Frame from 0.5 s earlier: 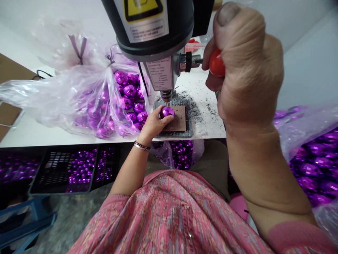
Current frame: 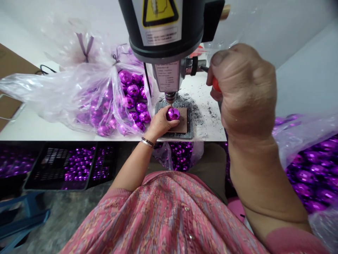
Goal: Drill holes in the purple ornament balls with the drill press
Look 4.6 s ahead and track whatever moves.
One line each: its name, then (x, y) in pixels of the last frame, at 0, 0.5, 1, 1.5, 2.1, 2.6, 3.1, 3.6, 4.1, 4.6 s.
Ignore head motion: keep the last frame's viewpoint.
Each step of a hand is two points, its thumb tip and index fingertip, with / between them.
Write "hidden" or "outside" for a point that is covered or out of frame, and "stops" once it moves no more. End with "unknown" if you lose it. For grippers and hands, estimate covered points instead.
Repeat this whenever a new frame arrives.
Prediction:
shiny purple ornament ball: (173, 114) (174, 115) (174, 115) (172, 123) hidden hidden hidden hidden hidden hidden
shiny purple ornament ball: hidden hidden hidden hidden (141, 109) (157, 115) (160, 118) (165, 115) (170, 115) (173, 114)
drill press lever with red knob: (215, 80) (206, 84) (203, 94) (227, 50) (223, 62) (219, 67) (221, 67) (224, 65) (220, 68) (215, 80)
left hand: (177, 122)/(173, 108) (177, 121)/(174, 111) (177, 121)/(173, 109) (179, 133)/(175, 119) (147, 121)/(148, 114) (154, 114)/(155, 105) (161, 121)/(159, 110) (169, 118)/(165, 110) (173, 119)/(171, 108) (176, 122)/(173, 107)
right hand: (212, 53)/(217, 82) (205, 88)/(204, 101) (202, 99)/(197, 109) outside/(219, 36) (230, 16)/(215, 62) (226, 10)/(215, 68) (222, 14)/(217, 70) unknown

